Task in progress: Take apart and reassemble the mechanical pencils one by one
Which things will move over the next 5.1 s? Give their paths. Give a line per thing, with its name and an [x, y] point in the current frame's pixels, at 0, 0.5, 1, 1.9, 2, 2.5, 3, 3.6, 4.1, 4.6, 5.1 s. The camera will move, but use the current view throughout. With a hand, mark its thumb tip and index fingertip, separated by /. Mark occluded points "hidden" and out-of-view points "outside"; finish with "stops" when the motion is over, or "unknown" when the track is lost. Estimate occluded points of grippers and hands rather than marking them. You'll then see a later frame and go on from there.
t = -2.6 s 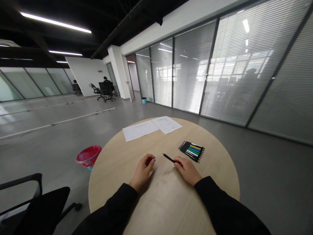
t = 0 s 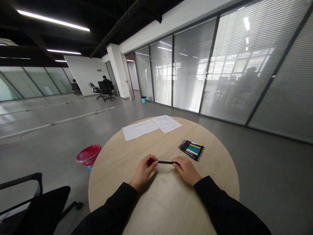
left hand: [158, 163]/[157, 162] [158, 162]/[157, 161] [157, 161]/[155, 159] [157, 162]/[157, 167] [158, 161]/[157, 168] [158, 163]/[158, 164] [158, 163]/[158, 163] [158, 164]/[157, 162] [155, 159]/[155, 169] [158, 164]/[157, 165] [158, 164]/[158, 164]

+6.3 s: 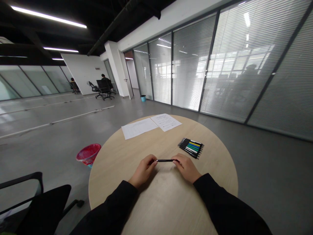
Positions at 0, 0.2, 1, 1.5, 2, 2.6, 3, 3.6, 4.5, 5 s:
left hand: [157, 162]/[157, 164] [158, 162]/[158, 159] [157, 161]/[157, 163] [157, 160]/[156, 166] [156, 160]/[157, 164] [157, 161]/[157, 162] [157, 161]/[157, 163] [157, 160]/[156, 165] [163, 155]/[164, 157] [164, 158]/[164, 162]
right hand: [174, 161]/[171, 163] [174, 161]/[171, 162] [174, 161]/[171, 162] [174, 161]/[171, 162] [173, 161]/[171, 162] [173, 161]/[171, 162] [174, 161]/[171, 163] [173, 162]/[171, 163] [169, 165]/[167, 166] [165, 179]/[161, 174]

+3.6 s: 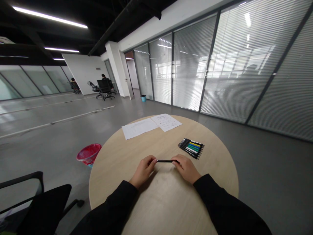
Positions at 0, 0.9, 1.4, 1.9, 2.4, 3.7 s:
black mechanical pencil: [167, 161] [163, 158] [163, 162] [163, 163] [163, 163] [184, 152]
left hand: [157, 160]/[156, 165] [163, 155]/[164, 157] [164, 158]/[165, 162] [164, 158]/[164, 163] [164, 158]/[164, 162] [167, 170]/[169, 168]
right hand: [173, 162]/[171, 163] [170, 166]/[167, 166] [165, 180]/[161, 174] [163, 181]/[160, 174] [164, 181]/[159, 174] [187, 156]/[185, 152]

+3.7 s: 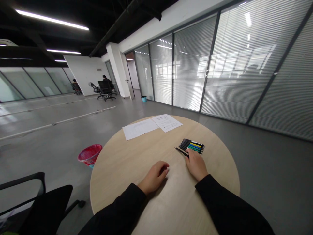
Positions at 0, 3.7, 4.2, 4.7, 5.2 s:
right hand: [188, 156]/[186, 152] [227, 178]/[228, 181] [228, 179]/[229, 183] [194, 157]/[198, 140] [187, 156]/[190, 145]

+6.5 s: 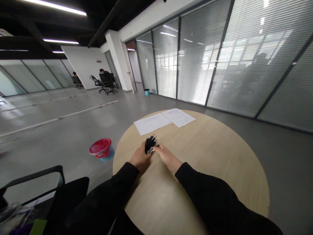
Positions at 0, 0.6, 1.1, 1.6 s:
right hand: [154, 147]/[155, 147] [193, 154]/[191, 147] [206, 159]/[205, 149] [206, 162]/[205, 153]

